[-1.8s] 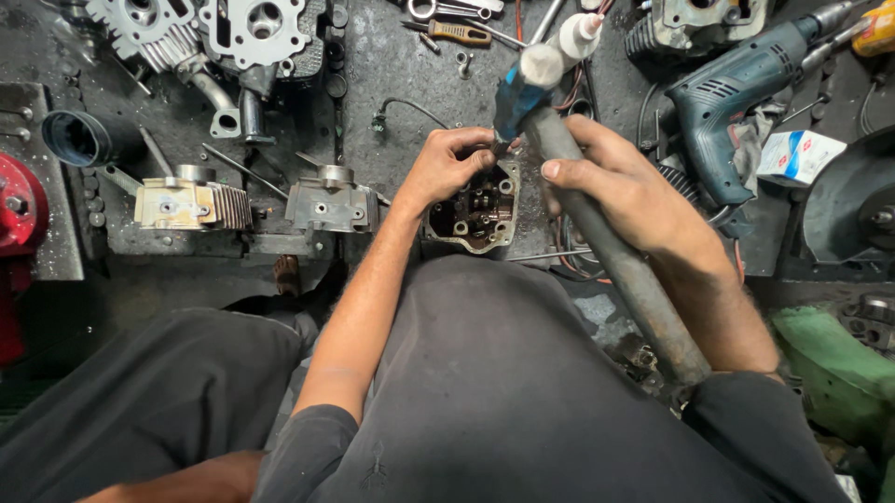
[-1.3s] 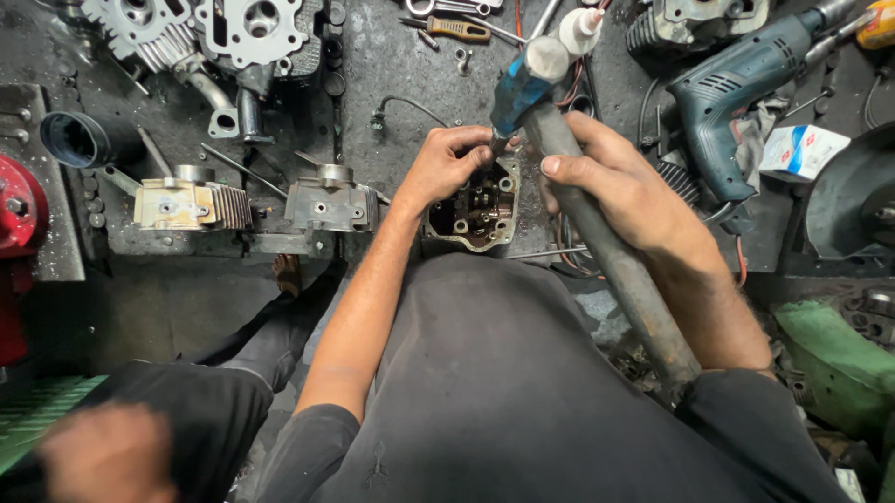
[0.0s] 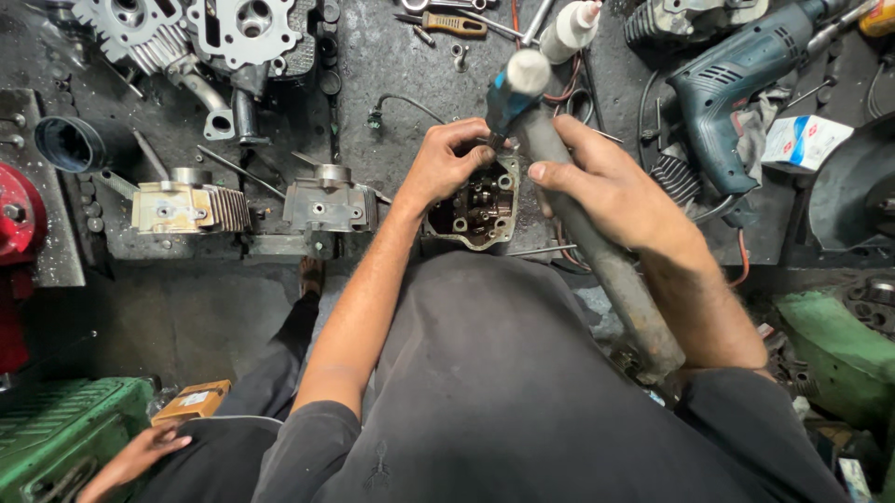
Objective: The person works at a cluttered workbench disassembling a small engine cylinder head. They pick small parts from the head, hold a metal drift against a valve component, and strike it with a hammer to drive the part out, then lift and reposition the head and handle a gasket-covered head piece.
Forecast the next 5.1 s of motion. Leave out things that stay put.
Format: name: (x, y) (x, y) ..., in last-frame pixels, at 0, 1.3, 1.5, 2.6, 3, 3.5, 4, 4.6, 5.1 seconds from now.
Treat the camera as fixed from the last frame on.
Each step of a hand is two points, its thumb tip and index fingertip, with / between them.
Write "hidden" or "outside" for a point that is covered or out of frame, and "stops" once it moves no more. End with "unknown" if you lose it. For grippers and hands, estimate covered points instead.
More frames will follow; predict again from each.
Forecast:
blue-headed hammer with grey handle: (562, 196) (569, 192) (569, 193) (572, 193) (568, 187) (614, 189) (661, 208) (654, 234) (649, 202)
steel drift punch: (495, 142) (490, 151) (490, 151) (492, 155) (489, 152) (446, 132) (459, 125) (456, 163) (480, 116)
left hand: (492, 155)/(502, 139) (464, 160)/(459, 141) (461, 161)/(454, 153) (479, 149)/(469, 158) (481, 159)/(479, 137) (457, 140)/(459, 112) (467, 132)/(466, 111) (494, 156)/(482, 149) (489, 130)/(494, 102)
right hand: (539, 171)/(539, 158) (545, 170)/(538, 162) (543, 162)/(537, 160) (548, 164)/(542, 163) (548, 169)/(537, 164) (607, 184)/(578, 155) (674, 224)/(630, 183) (664, 242)/(623, 205) (661, 210)/(617, 176)

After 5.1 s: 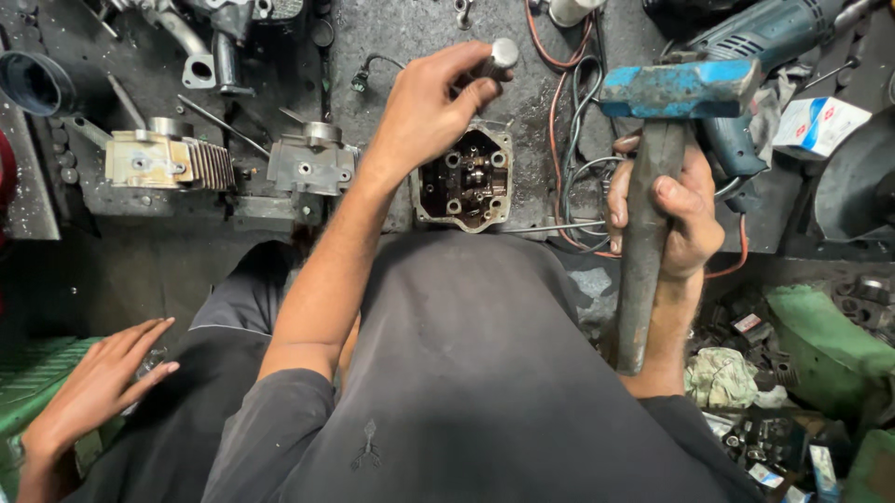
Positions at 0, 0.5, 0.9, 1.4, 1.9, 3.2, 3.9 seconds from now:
blue-headed hammer with grey handle: (657, 175) (643, 167) (607, 168) (575, 154) (580, 144) (609, 105) (669, 85)
steel drift punch: (482, 70) (473, 107) (483, 123) (481, 123) (487, 117) stops
left hand: (491, 90)/(498, 59) (487, 119)/(492, 100) (488, 137)/(490, 112) (488, 128)/(498, 120) (480, 134)/(495, 116) (482, 133)/(492, 113) (489, 134)/(487, 122)
right hand: (670, 182)/(625, 147) (651, 168)/(611, 135) (603, 157)/(573, 134) (562, 137)/(547, 134) (548, 119)/(535, 113) (587, 111)/(566, 92) (657, 125)/(625, 60)

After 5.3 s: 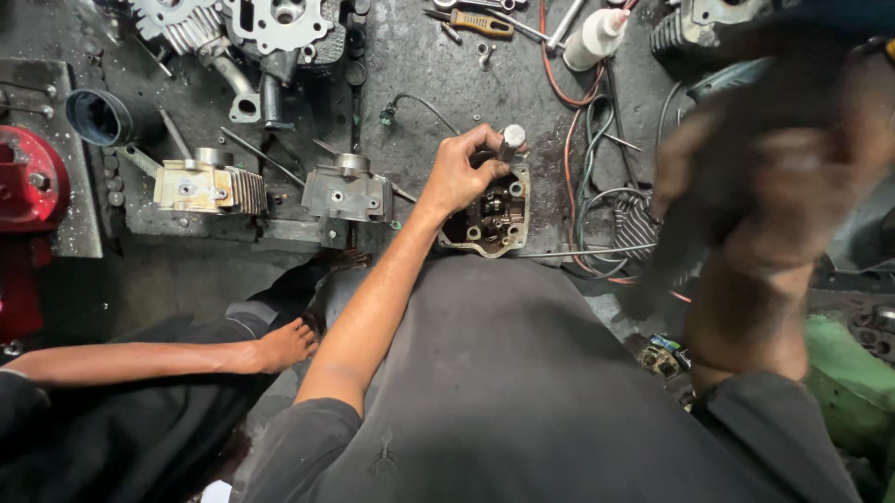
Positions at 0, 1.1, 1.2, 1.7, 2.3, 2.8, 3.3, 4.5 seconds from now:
blue-headed hammer with grey handle: (748, 133) (573, 186) (584, 195) (771, 141) (762, 154) (591, 203) (792, 105) (591, 197)
right hand: (735, 133)/(691, 100) (551, 176)/(558, 170) (555, 174)/(538, 175) (729, 117)/(704, 73) (680, 171)/(684, 126) (559, 163)/(552, 178) (727, 155)/(715, 78) (566, 169)/(557, 177)

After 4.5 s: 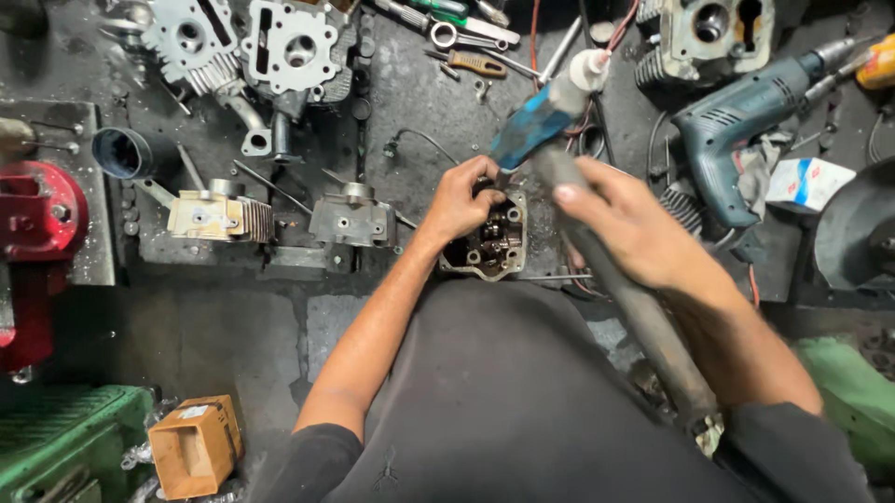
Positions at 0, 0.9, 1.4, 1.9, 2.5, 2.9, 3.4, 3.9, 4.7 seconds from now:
blue-headed hammer with grey handle: (587, 221) (644, 189) (566, 217) (737, 179) (627, 181) (611, 173) (741, 190) (579, 229) (578, 233)
right hand: (562, 194)/(554, 203) (643, 193)/(622, 163) (545, 211)/(555, 198) (724, 170)/(705, 108) (604, 190)/(594, 175) (571, 193)/(581, 172) (717, 205)/(665, 154) (544, 203)/(533, 198) (548, 221)/(541, 214)

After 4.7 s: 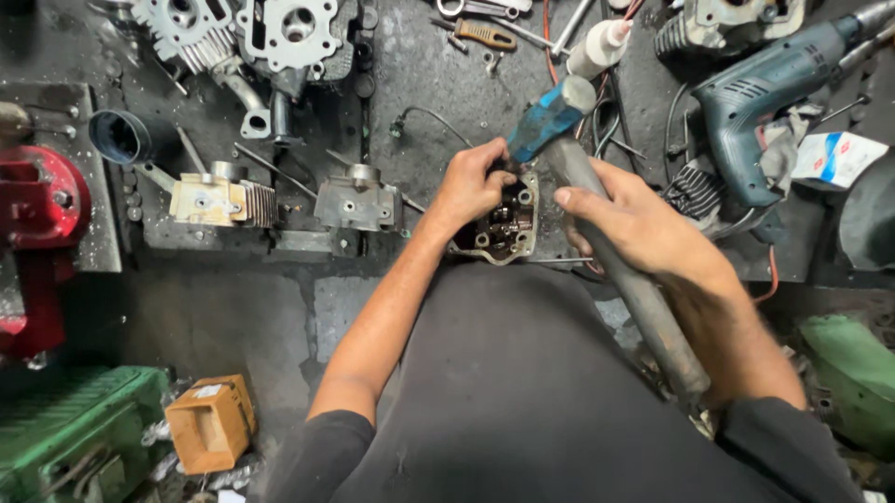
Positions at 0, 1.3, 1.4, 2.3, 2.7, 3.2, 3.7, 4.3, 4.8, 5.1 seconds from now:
blue-headed hammer with grey handle: (590, 210) (601, 254) (603, 255) (620, 185) (699, 86) (709, 111) (581, 188) (733, 110) (690, 124) (760, 91)
steel drift punch: (510, 166) (495, 172) (495, 176) (500, 159) (501, 156) (501, 152) stops
right hand: (559, 198)/(551, 191) (582, 240)/(585, 239) (584, 238)/(588, 238) (604, 192)/(601, 175) (651, 90)/(656, 67) (671, 149)/(648, 133) (545, 175)/(543, 170) (658, 124)/(662, 71) (622, 152)/(629, 142) (693, 94)/(687, 74)

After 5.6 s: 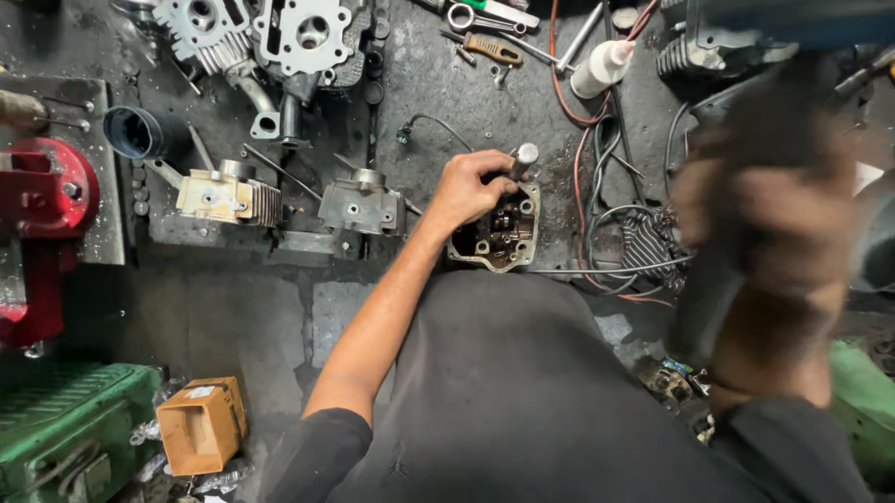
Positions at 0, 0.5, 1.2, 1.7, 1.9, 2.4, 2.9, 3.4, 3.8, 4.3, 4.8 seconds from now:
blue-headed hammer with grey handle: (762, 140) (594, 212) (633, 151) (817, 175) (836, 138) (644, 178) (579, 202) (788, 178) (590, 232) (604, 233) (598, 261)
steel drift punch: (519, 168) (516, 167) (515, 163) (515, 165) (515, 164) (512, 167) (507, 165) (514, 164) (510, 171) (437, 170) (437, 222)
left hand: (511, 186)/(516, 169) (511, 185)/(517, 167) (513, 185)/(504, 164) (508, 185)/(517, 171) (507, 185)/(512, 170) (514, 187)/(505, 168) (513, 185)/(501, 169) (510, 182)/(509, 169) (511, 182)/(508, 168) (448, 188)/(453, 179) (447, 226)/(452, 200)
right hand: (715, 172)/(690, 149) (568, 199)/(571, 198) (600, 174)/(606, 148) (789, 189)/(730, 158) (856, 118)/(754, 94) (612, 182)/(615, 190) (553, 198)/(553, 193) (789, 151)/(757, 113) (554, 206)/(556, 213) (581, 225)/(589, 223) (579, 250)/(598, 251)

